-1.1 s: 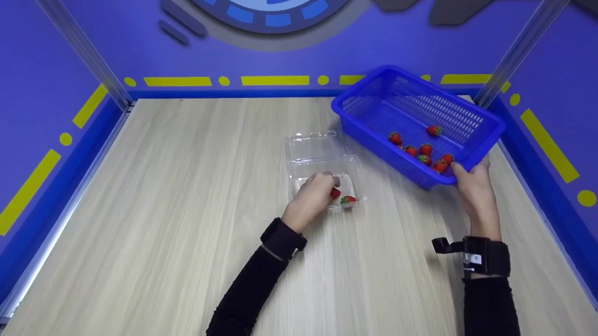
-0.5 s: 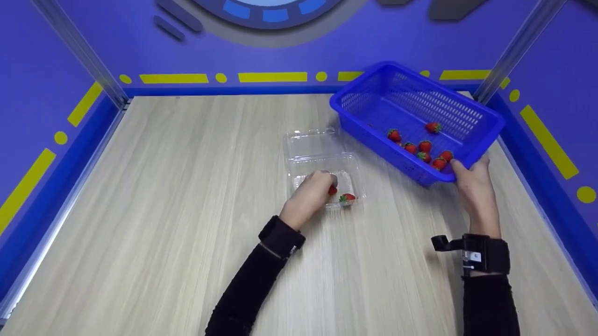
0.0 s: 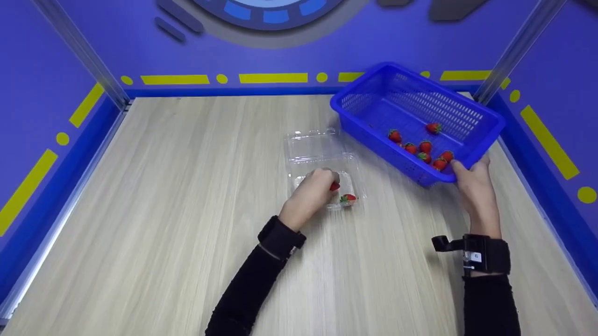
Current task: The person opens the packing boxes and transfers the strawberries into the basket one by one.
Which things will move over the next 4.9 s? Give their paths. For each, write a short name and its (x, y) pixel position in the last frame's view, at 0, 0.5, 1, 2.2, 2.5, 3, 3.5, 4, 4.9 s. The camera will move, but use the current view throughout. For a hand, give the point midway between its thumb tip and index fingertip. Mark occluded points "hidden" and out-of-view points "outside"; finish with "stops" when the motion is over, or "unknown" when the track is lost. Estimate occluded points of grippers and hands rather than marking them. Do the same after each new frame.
red strawberry: (334, 186) (339, 176) (338, 170) (386, 124) (397, 126) (398, 130) (403, 146) stops
left hand: (334, 195) (342, 183) (343, 178) (389, 132) (397, 132) (400, 137) (404, 134) (384, 139) (346, 197)

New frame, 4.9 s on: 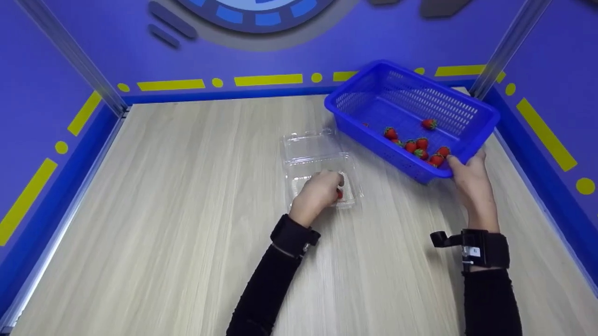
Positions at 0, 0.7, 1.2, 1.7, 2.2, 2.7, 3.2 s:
red strawberry: (339, 194) (334, 192) (335, 188) (337, 168) (339, 164) (340, 154) (380, 120)
left hand: (342, 196) (334, 197) (338, 194) (342, 174) (344, 170) (347, 159) (382, 127)

